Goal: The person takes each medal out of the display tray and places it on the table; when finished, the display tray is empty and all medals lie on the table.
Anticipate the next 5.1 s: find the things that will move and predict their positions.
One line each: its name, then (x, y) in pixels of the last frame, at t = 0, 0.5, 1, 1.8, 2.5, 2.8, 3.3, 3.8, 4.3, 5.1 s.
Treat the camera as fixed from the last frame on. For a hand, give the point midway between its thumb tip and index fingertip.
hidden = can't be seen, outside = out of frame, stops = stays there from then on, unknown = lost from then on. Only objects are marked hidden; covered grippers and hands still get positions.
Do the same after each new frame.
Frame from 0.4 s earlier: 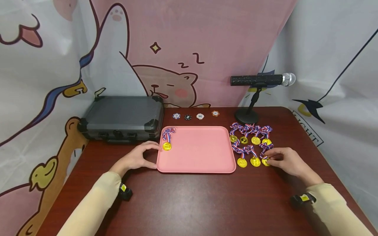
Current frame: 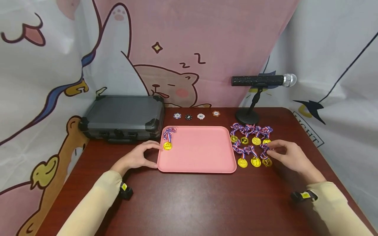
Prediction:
gold medal with striped ribbon: (168, 140) (168, 140) (168, 140) (167, 140) (169, 142) (176, 142) (212, 139) (260, 130) (279, 146) (278, 156)
right hand: (271, 150) (229, 135) (188, 141) (169, 146) (173, 145) (181, 142) (219, 138) (267, 129) (288, 145) (285, 159)

